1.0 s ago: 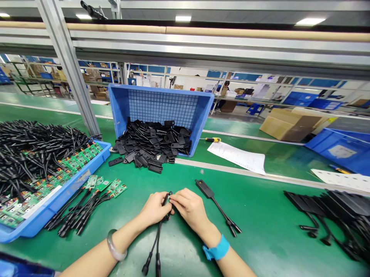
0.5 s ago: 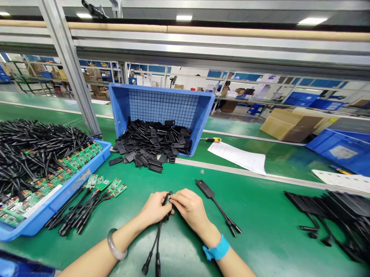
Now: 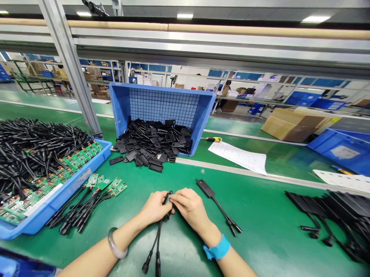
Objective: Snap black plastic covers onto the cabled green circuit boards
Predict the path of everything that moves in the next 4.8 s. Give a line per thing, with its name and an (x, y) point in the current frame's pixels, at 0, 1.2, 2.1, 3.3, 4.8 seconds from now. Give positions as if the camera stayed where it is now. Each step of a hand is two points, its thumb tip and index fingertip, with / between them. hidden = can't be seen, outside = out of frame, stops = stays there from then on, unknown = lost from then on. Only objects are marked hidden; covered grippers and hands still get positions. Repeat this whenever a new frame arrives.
cabled green circuit board in black shell: (168, 202) (164, 192) (163, 184) (172, 195) (201, 188)
black plastic cover: hidden hidden (153, 160) (172, 194) (201, 188)
left hand: (170, 205)/(174, 205) (175, 195)/(171, 188) (172, 188)/(170, 186) (181, 205)/(179, 196) (94, 185)/(100, 180)
right hand: (172, 199)/(169, 199) (199, 166)/(202, 166) (157, 164)/(156, 161) (180, 184)/(175, 187) (169, 208)/(162, 202)

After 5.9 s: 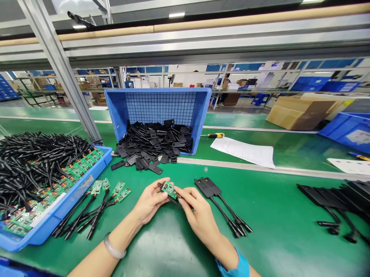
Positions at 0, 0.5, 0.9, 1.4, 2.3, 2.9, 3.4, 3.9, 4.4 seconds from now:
cabled green circuit board: (169, 189) (168, 191) (166, 196) (165, 195) (169, 207) (169, 208) (169, 209) (163, 197) (161, 188)
black plastic base shell: (165, 188) (165, 190) (166, 195) (166, 195) (170, 206) (170, 208) (170, 208) (167, 197) (167, 189)
left hand: (169, 194)/(169, 179) (170, 194)/(170, 181) (169, 188)/(167, 185) (168, 189)/(165, 186) (177, 206)/(178, 205) (173, 210)/(177, 210) (172, 212)/(176, 213) (175, 194)/(172, 195) (174, 195)/(171, 188)
right hand: (183, 198)/(173, 187) (179, 202)/(169, 190) (173, 204)/(173, 197) (171, 203)/(174, 212) (177, 201)/(171, 200) (175, 203)/(171, 203) (174, 204)/(173, 208) (208, 165)/(207, 168) (158, 173)/(161, 171)

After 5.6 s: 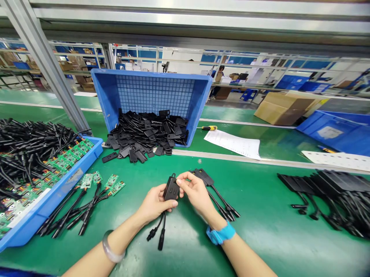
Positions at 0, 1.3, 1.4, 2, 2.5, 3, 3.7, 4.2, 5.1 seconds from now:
cabled green circuit board: (171, 191) (192, 180) (191, 179) (213, 179) stops
black plastic cover: (171, 189) (192, 180) (191, 179) (213, 179) stops
cabled green circuit board: (97, 178) (97, 178) (97, 178) (93, 182) (161, 180) (169, 175) (165, 179) (162, 183) (159, 182)
black plastic base shell: hidden hidden hidden hidden (141, 161) (157, 170) (163, 178) (162, 182) (160, 182)
left hand: (182, 205)/(179, 191) (176, 203)/(168, 176) (175, 202)/(170, 177) (95, 195)/(97, 186) (137, 169)/(146, 159) (155, 174)/(162, 164) (170, 185)/(167, 169) (167, 177)/(164, 176) (164, 178)/(160, 175)
right hand: (177, 179)/(178, 181) (187, 182)/(199, 168) (187, 181)/(199, 168) (186, 179)/(188, 170) (171, 182)/(169, 177) (178, 180)/(176, 176) (173, 184)/(176, 185) (167, 190)/(173, 187) (165, 189)/(169, 197)

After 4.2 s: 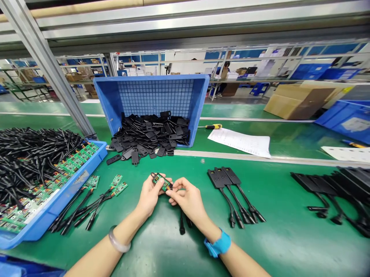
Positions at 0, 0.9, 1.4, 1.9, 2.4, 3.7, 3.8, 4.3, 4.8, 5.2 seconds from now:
cabled green circuit board: (162, 183) (159, 183) (160, 185) (166, 192) (166, 192) (162, 183) stops
black plastic base shell: (161, 182) (159, 183) (161, 184) (166, 191) (166, 192) (163, 183) stops
black plastic cover: hidden hidden hidden hidden hidden hidden hidden hidden (159, 149) (166, 162)
left hand: (166, 178)/(165, 176) (163, 178)/(160, 176) (167, 180)/(165, 179) (171, 194)/(173, 197) (172, 196)/(173, 199) (173, 190)/(169, 182) (174, 189)/(169, 183) (172, 185)/(167, 181) (171, 184)/(167, 181) (173, 191)/(170, 182)
right hand: (166, 190)/(173, 187) (165, 189)/(169, 197) (165, 189)/(172, 199) (172, 189)/(169, 189) (170, 189)/(171, 194) (173, 152)/(174, 150) (171, 153)/(174, 150) (166, 151)/(167, 154) (161, 150)/(159, 151) (174, 161)/(176, 156)

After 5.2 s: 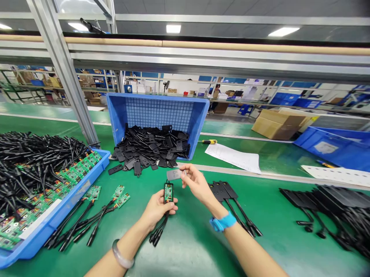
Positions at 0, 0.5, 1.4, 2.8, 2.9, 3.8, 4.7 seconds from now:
cabled green circuit board: (168, 192) (176, 199) (187, 189) (210, 194) stops
black plastic cover: (174, 175) (176, 198) (187, 188) (210, 194) stops
cabled green circuit board: (119, 192) (119, 192) (119, 192) (175, 189) (174, 189) (166, 192) (163, 195)
left hand: (179, 203)/(173, 194) (185, 217)/(182, 200) (188, 222)/(172, 187) (147, 182)/(147, 176) (143, 174)/(141, 162) (171, 197)/(168, 184) (168, 189)/(166, 187)
right hand: (180, 173)/(181, 169) (181, 190)/(182, 190) (188, 194)/(188, 183) (179, 194)/(172, 197) (179, 192)/(177, 199) (180, 199)/(175, 195) (171, 205)/(174, 207)

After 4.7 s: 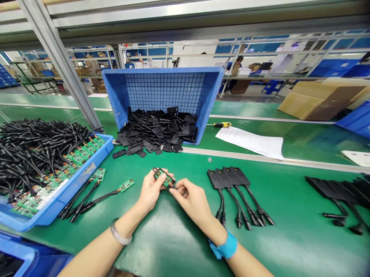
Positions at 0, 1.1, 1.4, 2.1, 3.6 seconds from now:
cabled green circuit board: (165, 178) (163, 181) (169, 189) (170, 189) (171, 186)
black plastic base shell: (164, 178) (163, 181) (169, 189) (169, 189) hidden
left hand: (168, 173)/(167, 171) (171, 177)/(169, 175) (175, 194)/(178, 195) (175, 194)/(176, 195) (182, 203)/(180, 183)
right hand: (172, 189)/(174, 191) (171, 187)/(174, 196) (176, 187)/(171, 187) (174, 185)/(175, 190) (177, 180)/(178, 176)

